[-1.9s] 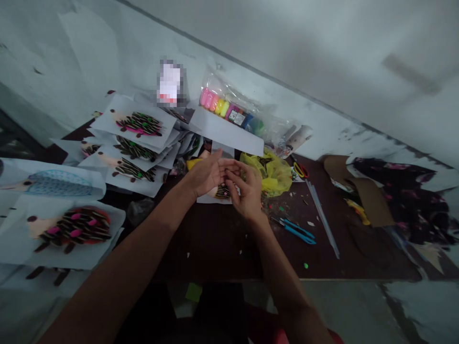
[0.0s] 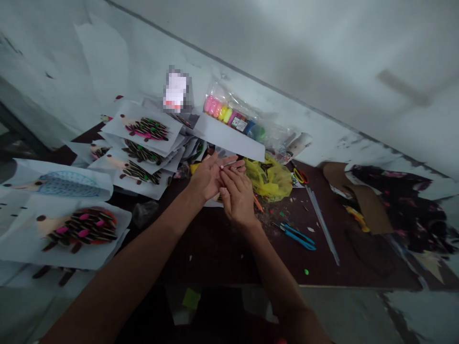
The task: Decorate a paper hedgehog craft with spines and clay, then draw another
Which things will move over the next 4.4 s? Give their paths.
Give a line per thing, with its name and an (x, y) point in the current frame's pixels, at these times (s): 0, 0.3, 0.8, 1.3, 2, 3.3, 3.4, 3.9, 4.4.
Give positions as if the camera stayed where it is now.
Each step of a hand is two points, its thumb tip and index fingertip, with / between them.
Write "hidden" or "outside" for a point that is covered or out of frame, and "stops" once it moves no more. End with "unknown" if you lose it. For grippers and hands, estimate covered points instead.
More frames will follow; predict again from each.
thin rolled clay strip: (228, 165) (231, 167) (237, 171) (243, 174) (239, 182) (234, 194) stops
left hand: (220, 155)/(237, 154) (233, 170)/(240, 161) (220, 150)/(246, 152) (220, 152)/(243, 159) (224, 152)/(236, 160) (230, 171)/(233, 172) (223, 171)/(228, 171) (215, 182)/(220, 181) (219, 181)/(226, 181)
right hand: (221, 188)/(216, 169) (229, 186)/(227, 163) (205, 192)/(219, 159) (248, 175)/(244, 170) (241, 183)/(240, 187) (237, 202)/(232, 201) (236, 201)/(232, 202) (237, 195)/(234, 195) (234, 194)/(230, 194)

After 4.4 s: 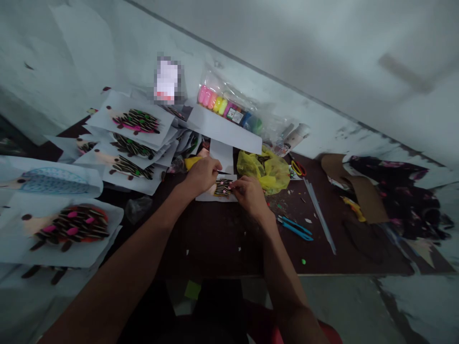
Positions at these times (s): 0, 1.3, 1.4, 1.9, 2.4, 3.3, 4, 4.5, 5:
peach clay lump: (204, 153) (204, 153) (204, 153) (204, 153) (204, 153) (204, 153) (204, 153) (213, 152) (222, 151)
small white paper sheet: (222, 156) (222, 156) (222, 156) (222, 156) (222, 156) (222, 156) (222, 156) (221, 143) hidden
left hand: (216, 174)/(223, 174) (228, 185)/(229, 186) (228, 185)/(228, 186) (225, 184)/(229, 186) (227, 184)/(229, 186) (203, 168)/(210, 170) (188, 151)/(197, 148) (194, 161)/(202, 158) (193, 159)/(202, 156)
right hand: (232, 188)/(228, 187) (232, 188)/(227, 187) (232, 188)/(227, 187) (234, 186)/(230, 186) (233, 187)/(228, 187) (233, 188)/(224, 189) (220, 169)/(218, 173) (209, 156)/(209, 153) (229, 150)/(228, 154)

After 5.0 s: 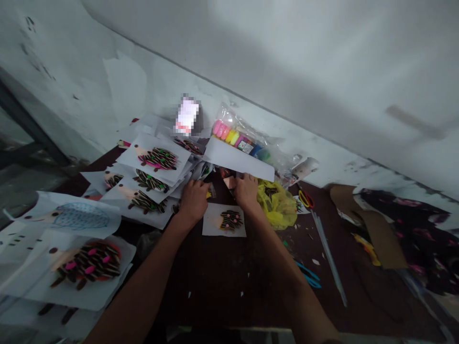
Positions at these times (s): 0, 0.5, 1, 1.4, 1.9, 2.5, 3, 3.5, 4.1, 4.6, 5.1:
peach clay lump: (229, 182) (222, 184) (224, 185) (224, 174) (216, 177) (216, 182) stops
left hand: (202, 191)/(210, 186) (203, 188)/(211, 188) (203, 189)/(210, 190) (205, 188)/(211, 188) (211, 186)/(217, 184) (211, 190)/(217, 190) (208, 186)/(215, 186) (213, 189)/(219, 190) (219, 198)/(225, 198) (221, 197)/(227, 197) (234, 196)/(241, 174)
right hand: (236, 181)/(235, 183) (225, 178)/(225, 175) (231, 191)/(232, 189) (233, 177)/(231, 182) (232, 173)/(227, 180) (234, 191)/(234, 189) (230, 197)/(229, 192) (231, 200)/(228, 198) (222, 197)/(226, 191) (239, 186)/(238, 185) (237, 182)/(235, 184)

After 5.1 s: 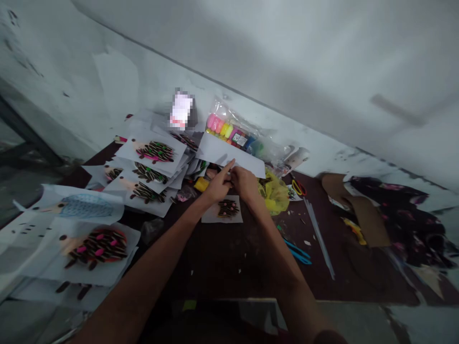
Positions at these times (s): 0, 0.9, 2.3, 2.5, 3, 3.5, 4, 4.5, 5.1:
small clear plastic bag: hidden (232, 169) (241, 173) (232, 177) (196, 164) (201, 163) (200, 162) (198, 164) (201, 169)
black clay packet: hidden hidden hidden hidden hidden hidden hidden (216, 165) (233, 178)
left hand: (230, 186)/(236, 164) (211, 156)/(220, 157) (234, 182)/(238, 181) (234, 186)/(236, 174) (203, 165)/(200, 169) (206, 169)/(207, 172) (203, 168)/(204, 170) (203, 166)/(202, 167) (207, 169)/(202, 166)

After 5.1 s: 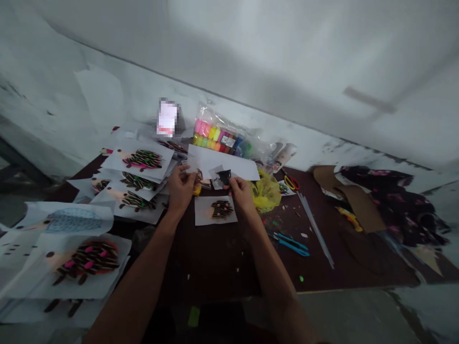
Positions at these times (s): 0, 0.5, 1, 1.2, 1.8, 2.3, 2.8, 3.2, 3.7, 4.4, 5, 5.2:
small clear plastic bag: (191, 172) (206, 183) (217, 187) (218, 188) (218, 186) (218, 183) (218, 185) (218, 186) (219, 188) (213, 186) stops
black clay packet: (224, 178) (219, 187) hidden hidden hidden hidden hidden hidden hidden hidden hidden hidden
left hand: (196, 171)/(192, 169) (210, 180)/(206, 178) (215, 186)/(215, 184) (214, 185)/(211, 181) (214, 182)/(209, 173) (223, 194)/(222, 189) (219, 185)/(213, 184) (219, 185)/(211, 180) (221, 186)/(217, 188) (214, 180)/(209, 173) (217, 181)/(208, 179) (216, 182)/(208, 182)
right hand: (229, 178)/(227, 186) (226, 184)/(226, 186) (224, 184)/(221, 191) (227, 185)/(222, 189) (221, 188)/(224, 192) (223, 185)/(227, 184) (220, 186)/(224, 185) (219, 190)/(224, 186) (221, 186)/(223, 186) (218, 187)/(218, 189) (214, 192)/(211, 191) (214, 192)/(211, 194)

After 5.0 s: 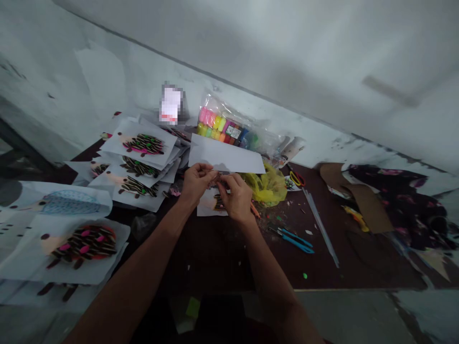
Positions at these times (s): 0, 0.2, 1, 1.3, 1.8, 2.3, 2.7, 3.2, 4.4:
small clear plastic bag: (217, 178) (218, 179) (222, 178) (219, 179) (218, 182) (214, 181) (209, 181) (204, 180) (205, 178)
left hand: (221, 170)/(212, 168) (221, 172)/(212, 171) (227, 175)/(221, 183) (224, 174)/(219, 184) (222, 179)/(217, 182) (220, 172)/(210, 177) (214, 163)/(210, 175) (214, 163)/(210, 173) (210, 166)/(204, 174)
right hand: (217, 182)/(215, 181) (218, 182)/(214, 185) (222, 178)/(219, 176) (221, 178)/(216, 175) (221, 180)/(218, 183) (221, 176)/(222, 180) (213, 187)/(213, 192) (212, 191)/(207, 189) (203, 196)/(200, 198)

